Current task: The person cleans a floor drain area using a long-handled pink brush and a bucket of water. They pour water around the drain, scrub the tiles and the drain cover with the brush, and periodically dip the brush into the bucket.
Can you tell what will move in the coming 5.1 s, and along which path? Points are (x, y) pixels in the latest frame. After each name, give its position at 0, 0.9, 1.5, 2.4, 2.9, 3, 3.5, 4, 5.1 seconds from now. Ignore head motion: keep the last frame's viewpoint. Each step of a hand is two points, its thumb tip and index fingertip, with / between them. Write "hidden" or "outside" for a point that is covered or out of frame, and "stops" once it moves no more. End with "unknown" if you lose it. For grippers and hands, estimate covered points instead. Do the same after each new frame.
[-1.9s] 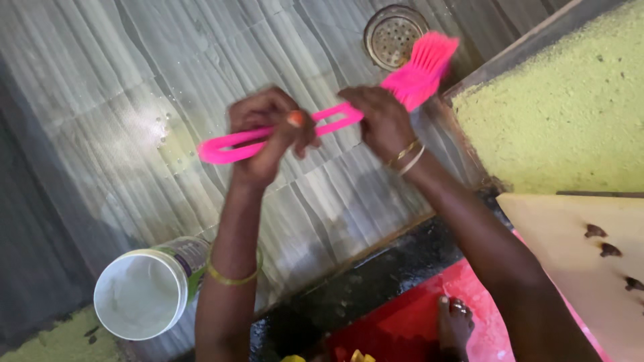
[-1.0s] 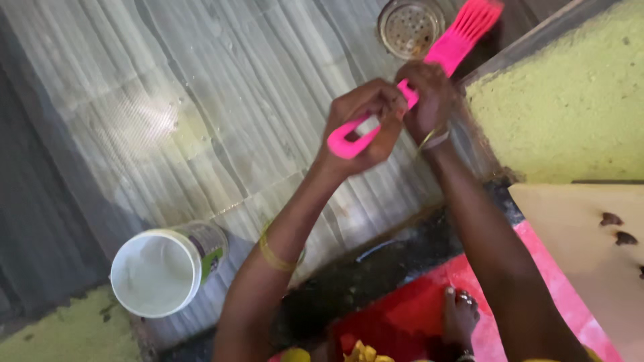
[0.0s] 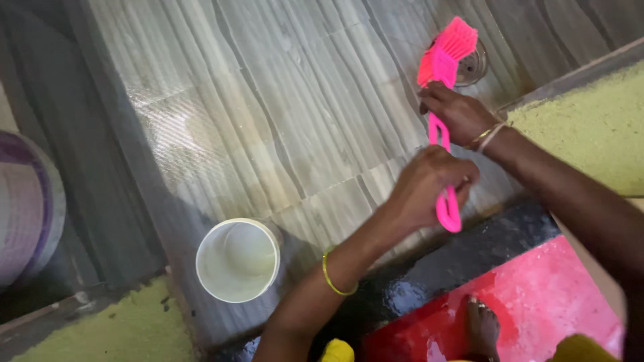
pink long-handled scrub brush: (439, 119) (418, 123) (451, 89) (445, 104) (370, 154) (389, 113) (346, 107) (360, 114) (311, 159)
left hand: (460, 189)/(465, 181) (453, 185)/(456, 188) (462, 162)/(461, 159) (471, 181)/(469, 180) (408, 204)/(416, 206) (408, 190)/(419, 194) (384, 179)/(393, 178) (404, 182)/(414, 193) (396, 199)/(414, 211)
right hand: (434, 118)/(424, 106) (396, 91)/(395, 94) (427, 51)/(431, 64) (423, 70)/(434, 59) (341, 113)/(350, 82) (360, 83)/(371, 67) (308, 84)/(319, 56) (323, 91)/(330, 69) (289, 139)/(288, 107)

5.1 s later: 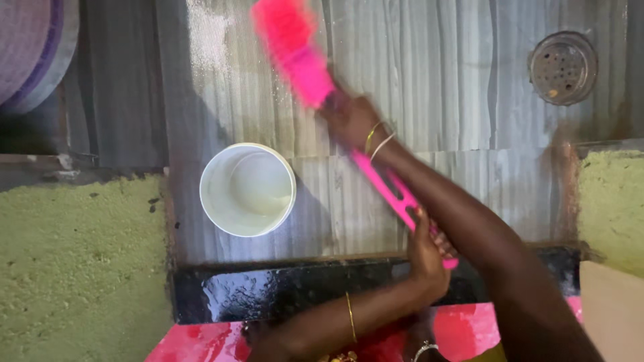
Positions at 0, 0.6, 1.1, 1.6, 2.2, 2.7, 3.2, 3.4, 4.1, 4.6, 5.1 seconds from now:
pink long-handled scrub brush: (347, 139) (314, 136) (289, 121) (418, 85) (413, 89) (372, 109) (357, 133) (435, 168) (465, 130) (477, 134) (425, 119)
left hand: (422, 211)/(437, 231) (398, 194)/(426, 209) (380, 183)/(401, 199) (428, 179)/(435, 199) (427, 131)/(433, 143) (399, 154)/(405, 149) (390, 175)/(397, 186) (448, 208)/(453, 212) (466, 178)/(470, 180) (491, 177)/(495, 179) (453, 163)/(457, 160)
right hand: (330, 109)/(340, 72) (282, 111)/(282, 74) (258, 109)/(257, 55) (398, 49)/(386, 37) (398, 38)/(413, 31) (351, 73)/(364, 42) (336, 100)/(359, 56) (421, 125)/(453, 93) (464, 79)/(473, 70) (473, 81)/(504, 56) (409, 70)/(436, 31)

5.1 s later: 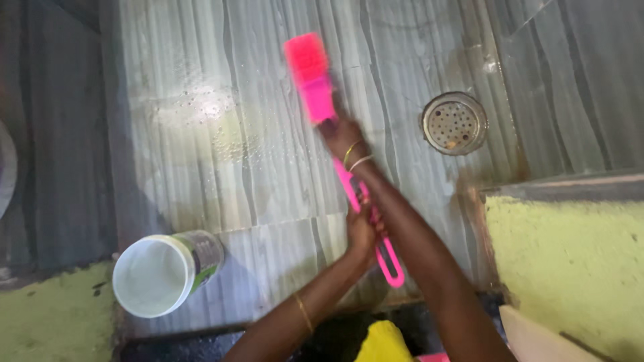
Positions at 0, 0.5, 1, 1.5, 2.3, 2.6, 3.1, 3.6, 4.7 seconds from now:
pink long-handled scrub brush: (342, 163) (322, 140) (306, 117) (280, 110) (420, 89) (403, 124) (424, 116) (405, 112) (431, 64)
left hand: (372, 199)/(376, 195) (363, 177)/(368, 178) (349, 156)/(350, 155) (322, 158)/(324, 153) (417, 147)/(417, 153) (430, 178)/(433, 184) (442, 173)/(447, 180) (424, 165)/(426, 171) (424, 134)/(433, 142)
right hand: (321, 124)/(337, 90) (305, 103)/(318, 64) (289, 77)/(302, 50) (267, 72)/(271, 73) (405, 51)/(433, 19) (400, 82)/(427, 50) (428, 81)/(448, 55) (398, 64)/(421, 41) (417, 18)/(415, 23)

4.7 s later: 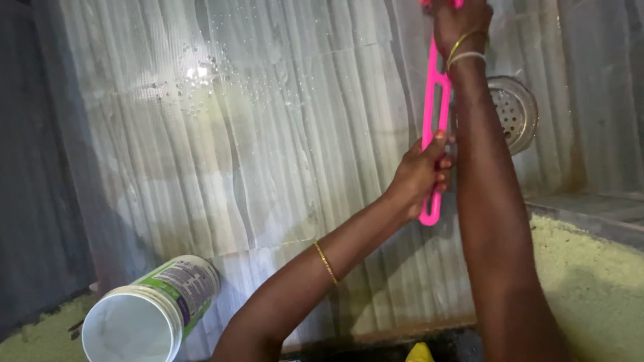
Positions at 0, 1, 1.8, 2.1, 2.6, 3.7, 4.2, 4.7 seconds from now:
pink long-handled scrub brush: (441, 55) (293, 143) (341, 178) (459, 124) (458, 134) (413, 180) (411, 154) (374, 127)
left hand: (437, 142)/(448, 150) (354, 204)/(364, 199) (408, 241)/(421, 250) (452, 214)/(457, 221) (459, 229)/(464, 234) (431, 271)/(442, 286) (427, 209)/(423, 194) (395, 190)/(394, 180)
right hand: outside/(418, 5) (263, 100)/(268, 76) (320, 131)/(331, 98) (434, 73)/(460, 46) (427, 83)/(443, 59) (394, 121)/(413, 92) (390, 108)/(400, 89) (345, 83)/(349, 76)

